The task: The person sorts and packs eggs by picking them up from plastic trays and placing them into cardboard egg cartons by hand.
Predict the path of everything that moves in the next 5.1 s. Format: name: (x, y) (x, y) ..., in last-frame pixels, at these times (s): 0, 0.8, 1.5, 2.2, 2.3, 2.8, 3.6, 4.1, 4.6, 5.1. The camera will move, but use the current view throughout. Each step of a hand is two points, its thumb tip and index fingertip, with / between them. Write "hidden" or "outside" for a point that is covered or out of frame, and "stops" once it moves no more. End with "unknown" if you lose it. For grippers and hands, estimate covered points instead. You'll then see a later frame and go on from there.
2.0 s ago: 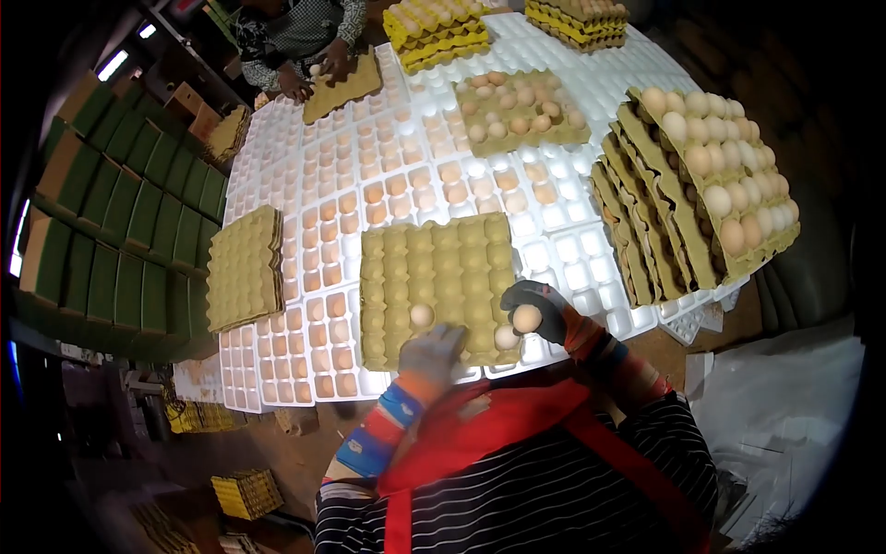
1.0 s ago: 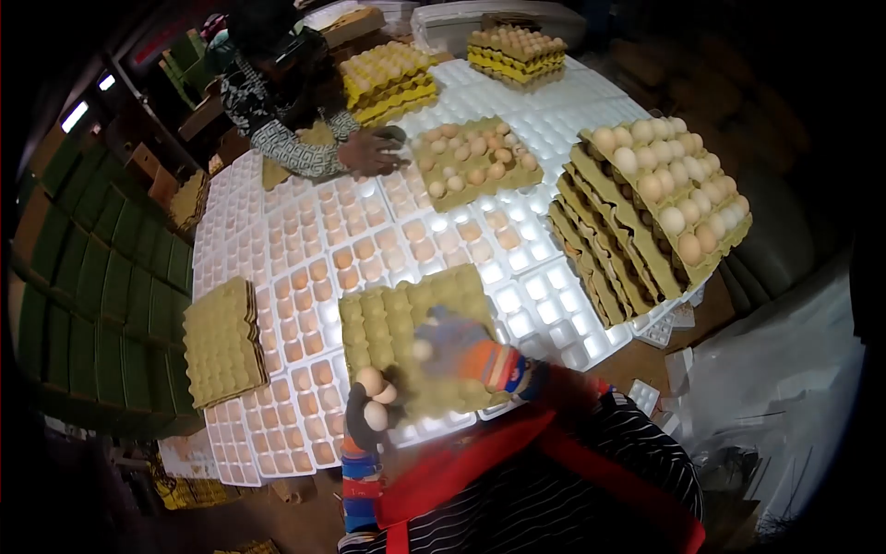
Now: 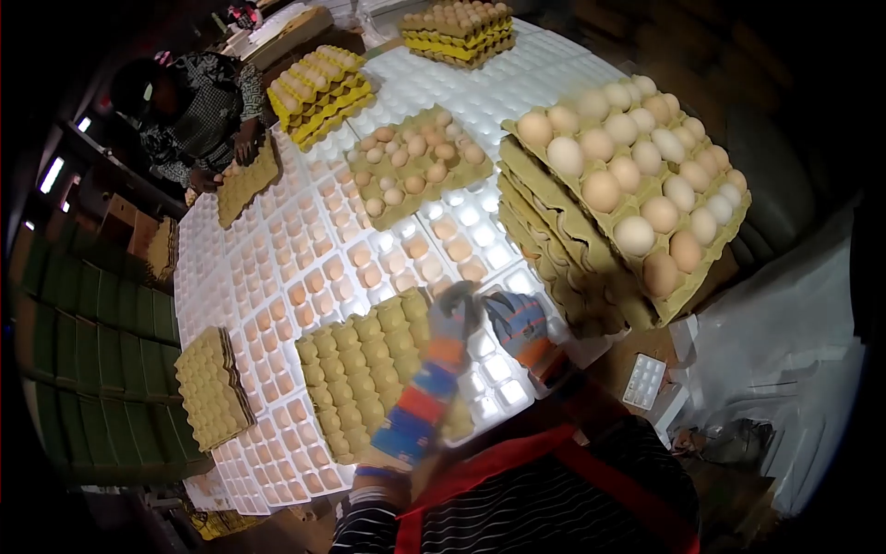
empty cardboard egg tray: (374, 374) (279, 365) (206, 389) stops
handful of eggs: hidden hidden hidden (660, 260) (671, 281) (632, 239) (551, 304) (322, 398) (322, 346) hidden
handful of eggs: hidden hidden hidden (697, 255) (719, 241) (656, 216) (627, 170) (655, 160) (353, 329) hidden
left hand: (469, 302)/(471, 290) (250, 434)/(252, 428) (207, 426)/(209, 421) (675, 303)/(675, 263) (675, 292)/(672, 248) (643, 262)/(623, 213) (570, 313)/(545, 283) (336, 394)/(317, 392) (328, 344)/(320, 333) (346, 304)/(331, 287)
right hand: (499, 311)/(492, 295) (386, 400)/(378, 372) (436, 438)/(429, 416) (701, 277)/(701, 237) (728, 256)/(718, 213) (664, 223)/(638, 191) (639, 186)/(614, 153) (642, 190)/(623, 131) (348, 333)/(350, 314) (372, 361)/(354, 328)

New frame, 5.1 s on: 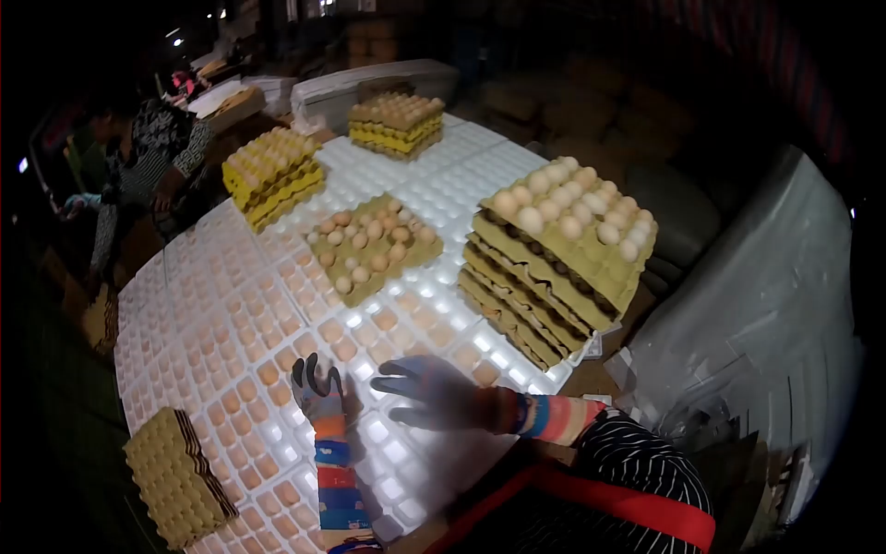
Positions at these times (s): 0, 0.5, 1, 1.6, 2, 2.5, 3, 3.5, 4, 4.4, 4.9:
stack of cardboard egg trays: (565, 238) (564, 245) (553, 239) (482, 312) (433, 380) stops
stack of cardboard egg trays: (519, 316) (519, 316) (519, 316) (519, 316) (519, 316) (519, 316) (519, 316) (540, 278) (537, 281) (563, 234) (568, 213)
left hand: (334, 373)/(318, 357) (531, 306)/(521, 284) (538, 290)/(511, 269) (385, 391)/(382, 362) (334, 413)/(317, 403) (375, 428)/(344, 408) (613, 304)/(588, 270) (516, 336)/(496, 321) (511, 306)/(490, 302) (534, 258)/(517, 255) (555, 222)/(536, 220)
right hand: (399, 407)/(381, 376) (635, 203)/(622, 206) (617, 204)/(608, 205) (566, 269)/(542, 270) (518, 343)/(500, 338) (515, 363)/(495, 363) (616, 246)/(601, 226) (577, 240)/(562, 250) (577, 241)/(560, 243) (595, 192)/(586, 185) (582, 191)/(579, 185)

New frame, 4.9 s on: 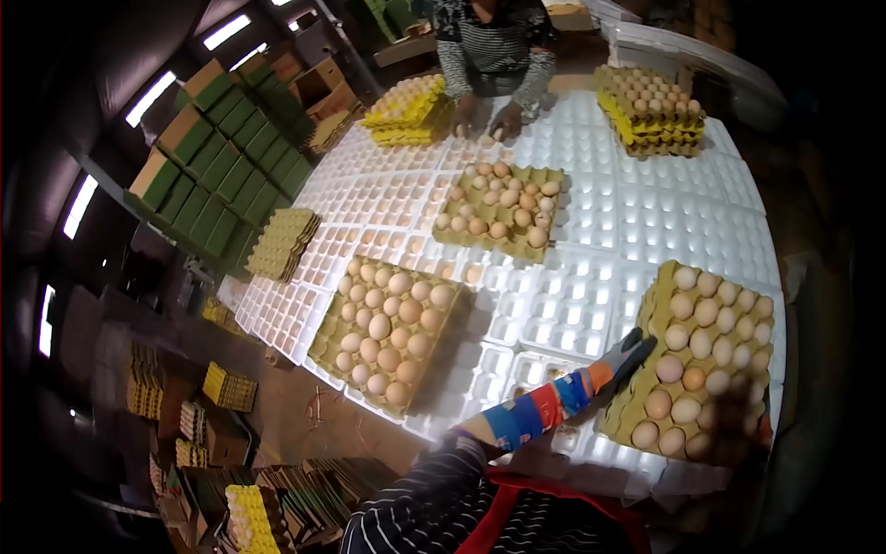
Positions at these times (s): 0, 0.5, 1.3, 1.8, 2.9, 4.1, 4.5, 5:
stack of cardboard egg trays: (388, 332) (388, 332) (445, 345) (486, 361) stops
handful of eggs: hidden hidden hidden hidden (447, 336) (337, 307) (347, 320) (359, 282)
handful of eggs: hidden hidden hidden hidden (479, 396) (361, 313) (392, 267) hidden
left hand: (641, 350)/(643, 327) (310, 317)/(323, 309) (365, 345)/(380, 323) (406, 376)/(404, 344) (443, 346)/(451, 324) (339, 315)/(341, 300) (352, 333)/(360, 317) (359, 297)/(364, 276)
right hand: (753, 360)/(764, 349) (496, 382)/(508, 362) (545, 359)/(552, 346) (468, 406)/(476, 388) (477, 410)/(489, 385) (359, 314)/(368, 305) (390, 266)/(390, 258) (371, 304)/(374, 286)

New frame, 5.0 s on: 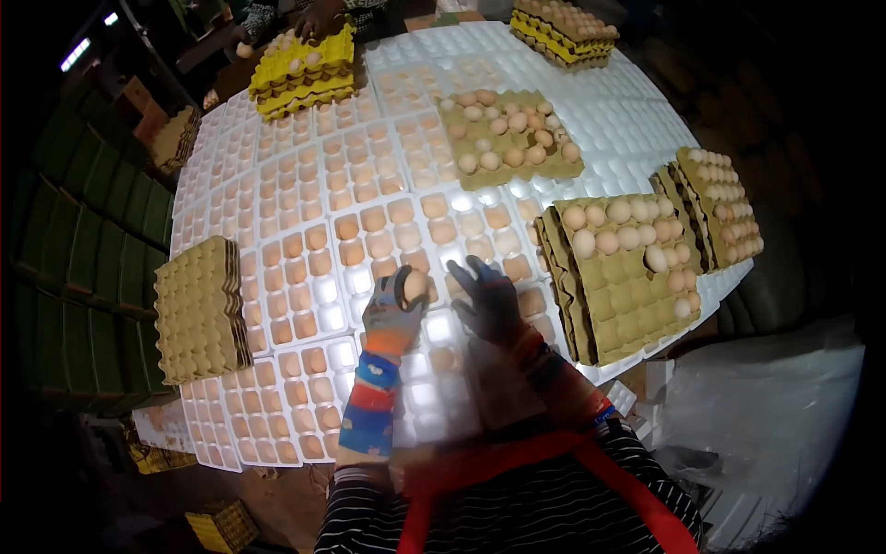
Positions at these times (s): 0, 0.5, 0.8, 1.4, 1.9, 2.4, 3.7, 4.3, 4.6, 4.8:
handful of eggs: hidden hidden (588, 242) (598, 233) (556, 204) (483, 349) hidden hidden hidden hidden
handful of eggs: hidden hidden (650, 242) (618, 211) (620, 192) (594, 214) hidden hidden hidden hidden
handful of eggs: hidden hidden hidden hidden hidden hidden (662, 265) (662, 246) (638, 232) (636, 221)
handful of eggs: hidden hidden hidden hidden hidden hidden hidden (678, 266) (711, 276) (660, 245)
left hand: (429, 304)/(415, 273) (491, 314)/(488, 296) (583, 277)/(582, 238) (607, 248)/(601, 227) (575, 227)/(563, 203) (493, 362)/(471, 336) (477, 383)/(478, 367) (672, 276)/(670, 251) (643, 213)/(645, 219) (648, 238)/(639, 221)
right hand: (461, 301)/(457, 274) (502, 280)/(501, 264) (646, 266)/(647, 239) (623, 213)/(616, 201) (625, 202)/(606, 182) (601, 223)/(593, 201) (514, 399)/(504, 385) (667, 280)/(676, 261) (701, 266)/(700, 260) (659, 259)/(658, 254)

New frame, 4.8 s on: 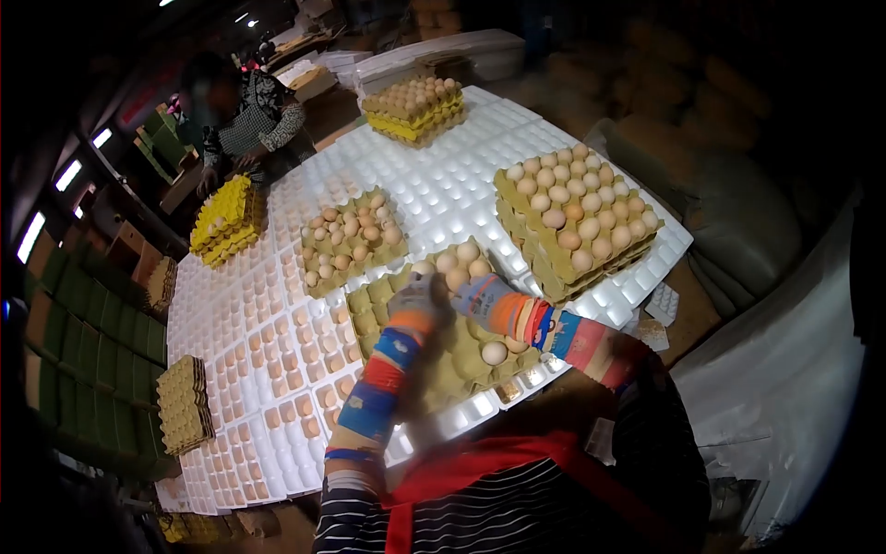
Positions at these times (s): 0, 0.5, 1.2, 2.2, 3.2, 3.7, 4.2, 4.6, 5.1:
handful of eggs: (421, 283) (401, 264) (320, 374) (308, 455) (303, 461) (314, 406) (447, 260) (343, 241) (374, 233)
handful of eggs: (464, 294) (458, 275) (403, 225) (335, 433) hidden hidden hidden hidden hidden
handful of eggs: hidden hidden hidden hidden hidden hidden (479, 270) (479, 269) (509, 252)
left hand: (441, 293)/(431, 280) (427, 279)/(418, 259) (292, 367)/(325, 354) (297, 452)/(310, 436) (308, 462)/(295, 449) (317, 404)/(317, 396) (455, 271)/(447, 247) (351, 237)/(345, 235) (385, 234)/(382, 221)
right hand: (467, 308)/(466, 303) (466, 287)/(455, 265) (396, 232)/(405, 220) (319, 430)/(318, 425) (313, 450)/(301, 430) (487, 289)/(499, 274) (473, 277)/(486, 246) (472, 277)/(482, 255) (485, 249)/(487, 236)

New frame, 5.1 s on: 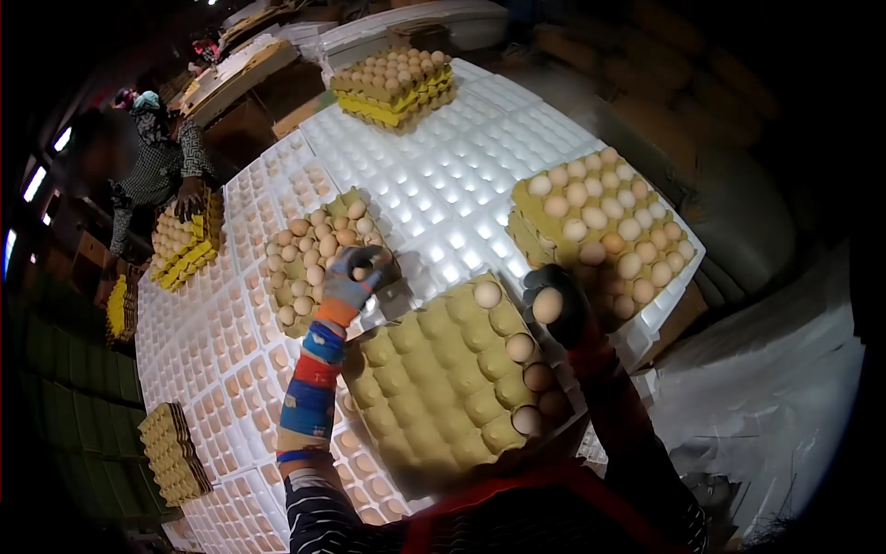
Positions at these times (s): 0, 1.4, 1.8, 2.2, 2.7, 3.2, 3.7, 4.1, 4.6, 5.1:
handful of eggs: (547, 305) (596, 326) (621, 342) (611, 345) (405, 512) (300, 517) (280, 429) (290, 263) hidden hidden
handful of eggs: (540, 413) (555, 401) (545, 390) (532, 353) (334, 524) (295, 518) (297, 529) (295, 512) (292, 490) hidden
left hand: (379, 272)/(372, 253) (561, 420)/(553, 389) (565, 404)/(560, 364) (559, 392)/(556, 355) (348, 527)/(321, 517) (298, 525)/(285, 511) (304, 531)/(293, 523) (291, 517)/(284, 509) (297, 500)/(280, 482) (344, 507)/(317, 486)
right hand: (517, 301)/(517, 281) (603, 323)/(589, 303) (651, 315)/(620, 322) (600, 363)/(608, 318) (400, 508)/(388, 504) (300, 520)/(286, 502) (267, 432)/(270, 417) (286, 282)/(286, 256) (370, 401)/(364, 368) (523, 375)/(554, 342)

